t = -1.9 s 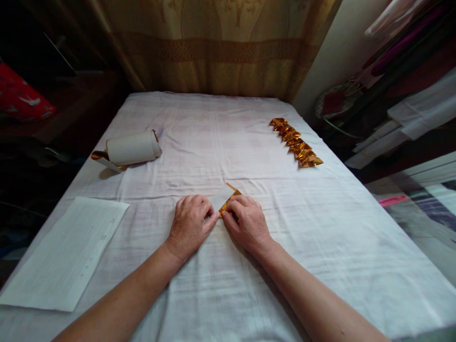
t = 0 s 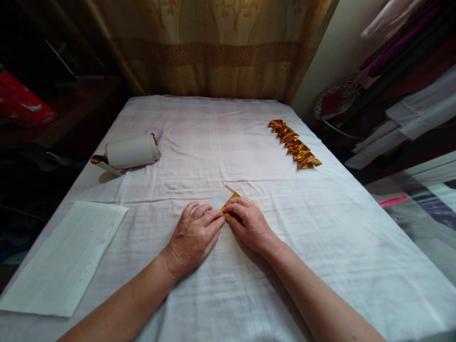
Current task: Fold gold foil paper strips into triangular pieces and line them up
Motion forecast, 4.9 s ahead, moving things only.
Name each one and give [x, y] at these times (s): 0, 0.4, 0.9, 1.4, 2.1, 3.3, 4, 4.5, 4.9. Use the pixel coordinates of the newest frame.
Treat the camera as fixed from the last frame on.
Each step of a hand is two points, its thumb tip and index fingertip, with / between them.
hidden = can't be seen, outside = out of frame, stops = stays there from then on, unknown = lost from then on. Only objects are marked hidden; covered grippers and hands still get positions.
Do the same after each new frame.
left hand: [219, 228]/[227, 221] [215, 234]/[224, 221] [210, 230]/[216, 223] [214, 223]/[216, 220] [207, 217]/[208, 210] [217, 228]/[223, 215] [217, 230]/[223, 216] [218, 230]/[227, 217] [219, 230]/[227, 217]
right hand: [226, 214]/[221, 214] [226, 214]/[222, 215] [229, 214]/[225, 218] [239, 207]/[231, 206] [245, 213]/[231, 203] [230, 218]/[228, 218] [230, 212]/[233, 214] stops

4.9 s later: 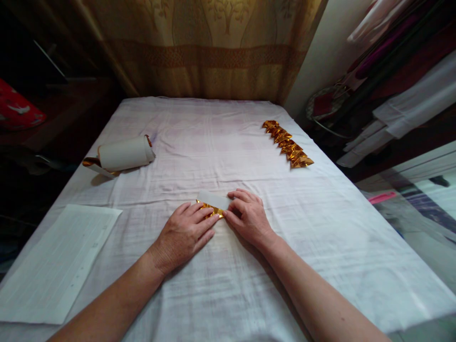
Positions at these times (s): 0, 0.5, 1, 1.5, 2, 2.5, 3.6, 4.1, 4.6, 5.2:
gold foil paper strip with white backing: [214, 208] [215, 209] [214, 210] [215, 211] [214, 211] [213, 211] [210, 211] [209, 210] [207, 191] [209, 192]
left hand: [214, 230]/[222, 217] [215, 231]/[221, 217] [214, 231]/[220, 217] [215, 233]/[221, 220] [211, 236]/[219, 223] [212, 237]/[219, 224] [201, 216]/[204, 206] [202, 215]/[202, 208] [203, 196]/[201, 191] [202, 196]/[203, 192]
right hand: [224, 211]/[228, 214] [225, 210]/[226, 212] [226, 211]/[223, 212] [228, 210]/[223, 210] [228, 210]/[223, 211] [225, 210]/[222, 211] [221, 220]/[216, 215] [215, 216]/[213, 209] [211, 195]/[210, 188] [218, 191]/[212, 190]

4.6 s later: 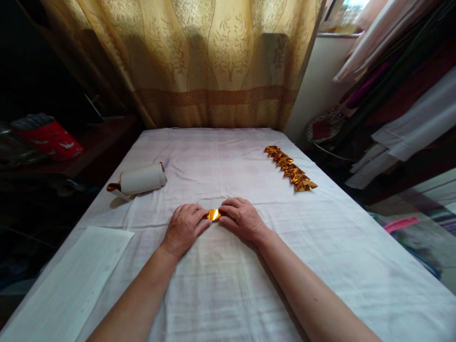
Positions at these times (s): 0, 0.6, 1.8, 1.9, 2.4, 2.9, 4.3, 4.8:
left hand: [210, 220]/[209, 215] [209, 220]/[210, 215] [207, 214]/[206, 213] [207, 214]/[206, 213] [205, 214]/[207, 213] [205, 214]/[208, 212] [215, 233]/[218, 213] [207, 241]/[211, 214]
right hand: [218, 218]/[217, 211] [225, 214]/[219, 213] [224, 210]/[224, 210] [224, 209]/[225, 210] [224, 209]/[225, 211] [215, 219]/[211, 205] [215, 229]/[221, 204] [214, 230]/[221, 204]

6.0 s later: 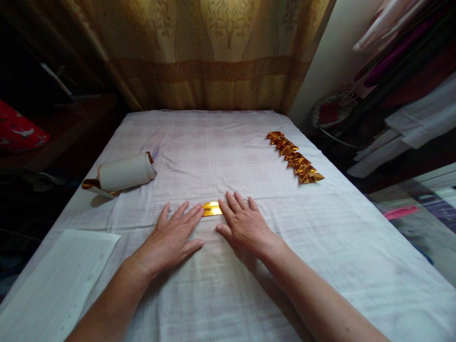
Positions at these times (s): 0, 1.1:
left hand: [199, 238]/[204, 210] [200, 214]/[207, 206]
right hand: [217, 225]/[220, 200] [224, 211]/[219, 214]

